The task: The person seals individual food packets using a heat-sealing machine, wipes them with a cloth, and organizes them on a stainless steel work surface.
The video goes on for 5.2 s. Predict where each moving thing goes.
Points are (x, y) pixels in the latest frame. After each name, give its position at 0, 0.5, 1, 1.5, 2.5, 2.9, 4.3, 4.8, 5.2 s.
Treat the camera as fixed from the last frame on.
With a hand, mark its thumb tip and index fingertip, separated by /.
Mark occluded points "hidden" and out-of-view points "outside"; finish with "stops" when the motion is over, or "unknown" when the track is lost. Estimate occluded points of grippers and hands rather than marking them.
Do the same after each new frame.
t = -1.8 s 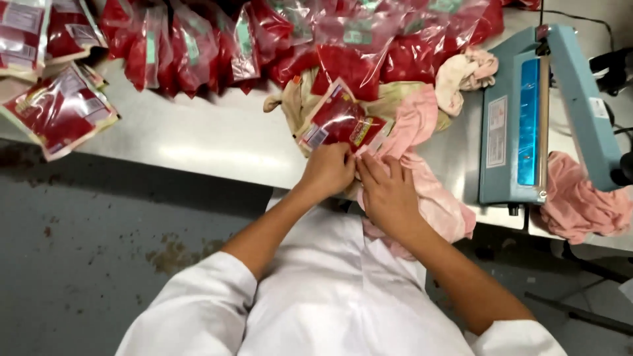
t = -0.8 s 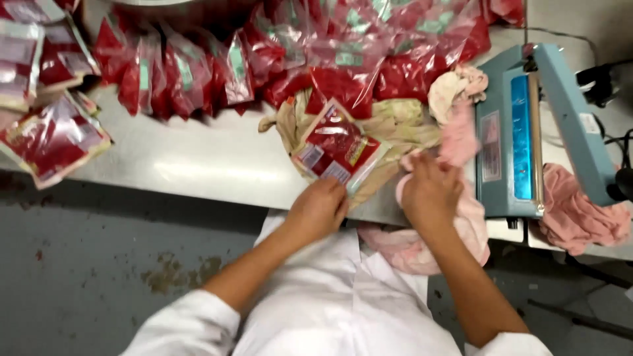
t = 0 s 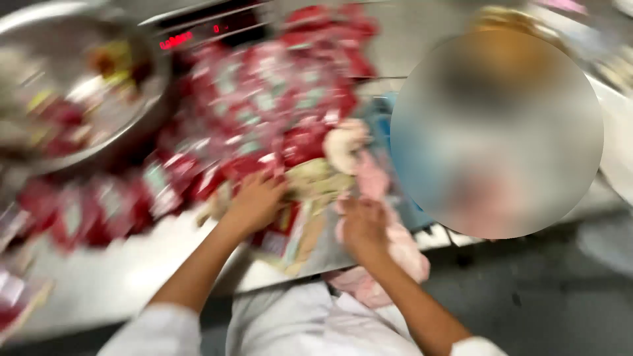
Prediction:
red printed food packet: (277, 225) (291, 213) outside outside stops
red printed food packet: hidden (28, 117) (28, 117) (28, 117) (51, 105) (254, 203) (287, 222) (283, 222) (279, 225)
large light pink cloth: (388, 232) (363, 227) (339, 218) (338, 205) (356, 237) (356, 237) (356, 237) (348, 231) (250, 261)
left hand: (283, 206)/(288, 189) (247, 229)/(257, 228) outside outside (10, 85)/(14, 84) (219, 207)/(228, 198) (246, 218)/(252, 219) (252, 211)/(254, 210) (257, 217)/(259, 211)
right hand: (348, 223)/(343, 198) (356, 214)/(347, 195) (346, 214)/(340, 205) (345, 213)/(336, 203) (287, 178)/(283, 163) (290, 179)/(290, 178) (325, 215)/(320, 204) (343, 203)/(335, 177) (260, 254)/(234, 213)

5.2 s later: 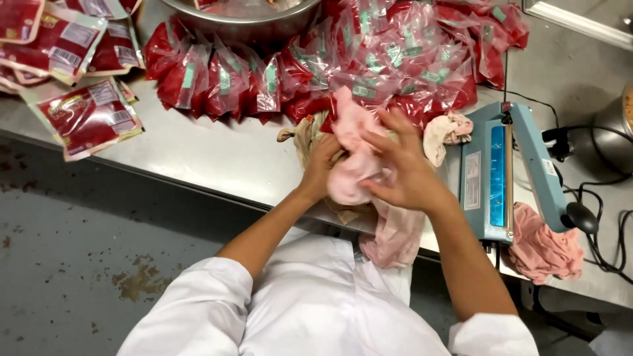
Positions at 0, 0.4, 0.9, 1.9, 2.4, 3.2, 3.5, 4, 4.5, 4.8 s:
red printed food packet: (366, 171) (363, 172) (360, 172) (346, 160) (361, 168) (357, 157) hidden hidden hidden hidden
large light pink cloth: (376, 178) (379, 187) (402, 190) (440, 185) (440, 185) (430, 187) (386, 184) (387, 195) (387, 181) (392, 192)
left hand: (352, 154)/(356, 150) (346, 158)/(349, 157) (358, 156)/(358, 160) (320, 142)/(321, 145) (333, 148)/(332, 151) (326, 135)/(326, 135) (329, 145)/(334, 131) (331, 157)/(333, 147) (342, 150)/(336, 150) (343, 156)/(342, 157)
right hand: (359, 183)/(361, 134) (374, 178)/(359, 163) (406, 179)/(400, 171) (383, 149)/(381, 149) (397, 167)/(394, 166) (437, 144)/(453, 137) (348, 169)/(333, 130) (342, 174)/(351, 155) (347, 149)/(345, 125) (363, 176)/(363, 158)

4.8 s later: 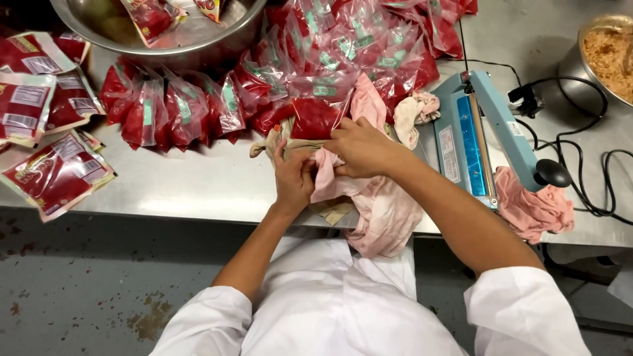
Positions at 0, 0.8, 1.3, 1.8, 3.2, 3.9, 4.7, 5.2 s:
red printed food packet: hidden (324, 156) (323, 148) (446, 204) (447, 138) (454, 133) (442, 138) (451, 140)
large light pink cloth: (371, 183) (394, 173) (389, 152) stops
blue heat sealer lever with black knob: (505, 129) (505, 129) (505, 129) (505, 129) (484, 128) (490, 124) (485, 121) (493, 119)
left hand: (313, 158)/(313, 160) (296, 151)/(298, 153) (301, 143)/(285, 135) (421, 202)/(412, 187) (435, 142)/(418, 128) (442, 133)/(433, 125) (432, 137)/(424, 124) (439, 138)/(427, 129)
right hand: (338, 173)/(335, 155) (368, 156)/(386, 127) (339, 143)/(345, 142) (485, 205)/(485, 208) (501, 177)/(504, 170) (503, 183)/(502, 179) (503, 180)/(500, 177) (515, 164)/(510, 164)

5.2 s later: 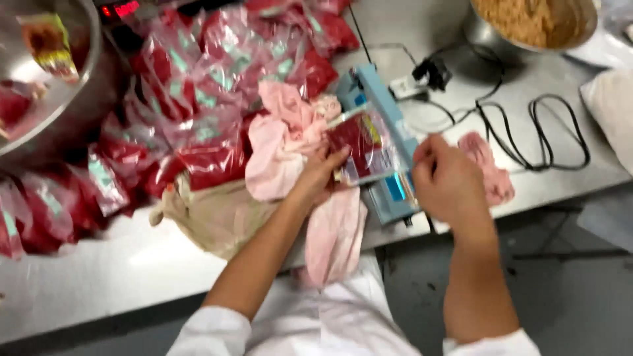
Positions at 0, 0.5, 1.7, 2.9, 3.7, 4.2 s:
red printed food packet: (364, 145) (357, 146) (358, 137) (226, 229) (238, 240) (238, 240)
large light pink cloth: (302, 173) (302, 173) (302, 173) (302, 173) (317, 181) (319, 176)
left hand: (351, 148)/(343, 136) (343, 143)/(343, 141) (346, 133)/(343, 134) (264, 234)/(250, 191) (311, 118)/(313, 99) (327, 132)/(335, 102)
right hand: (422, 165)/(420, 164) (411, 179)/(407, 183) (415, 145)/(417, 143) (309, 234)/(312, 210) (317, 232)/(312, 199) (314, 228)/(307, 199)

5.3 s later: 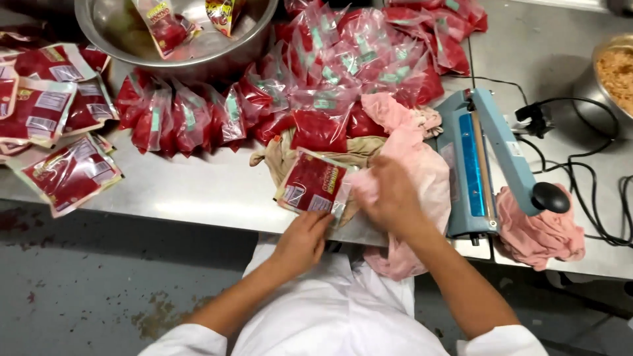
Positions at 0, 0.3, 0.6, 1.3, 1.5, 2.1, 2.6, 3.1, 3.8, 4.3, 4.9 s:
large light pink cloth: (410, 183) (393, 189) (401, 185) (410, 190) (419, 196) (418, 199) (409, 198) (410, 201) (410, 203) (407, 202) (410, 195)
left hand: (321, 236)/(333, 215) (320, 238)/(330, 225) (318, 237)/(330, 221) (343, 223)/(331, 213) (340, 223)/(329, 211) (323, 214)/(324, 216) (332, 210)/(327, 216) (328, 211)/(324, 215) (326, 230)/(322, 235) (326, 230)/(324, 233) (332, 221)/(331, 220)
right hand: (355, 191)/(371, 173) (335, 220)/(336, 210) (347, 174)/(350, 163) (359, 195)/(343, 186) (374, 200)/(364, 188) (370, 204)/(360, 193) (358, 218)/(342, 205) (349, 216)/(337, 202) (353, 198)/(344, 182) (354, 203)/(339, 185) (371, 146)/(373, 129)

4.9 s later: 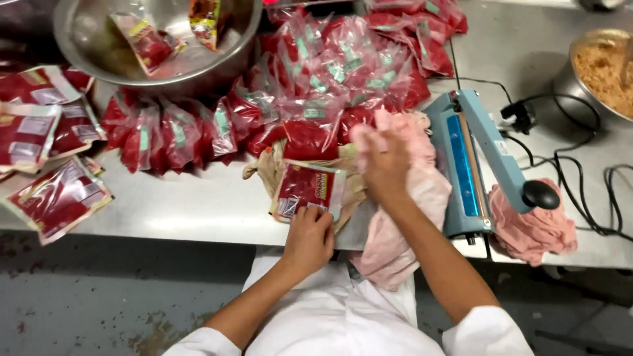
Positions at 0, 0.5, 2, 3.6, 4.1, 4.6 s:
red printed food packet: (310, 193) (226, 209) (282, 203) hidden hidden hidden
large light pink cloth: (405, 198) (402, 177) stops
left hand: (330, 229)/(329, 228) (191, 179)/(190, 181) (268, 183)/(265, 190) unknown
right hand: (364, 152)/(365, 135) (377, 214)/(387, 182) (376, 215)/(382, 182) (377, 210)/(381, 175) (371, 208)/(379, 181) (368, 185)/(379, 165)

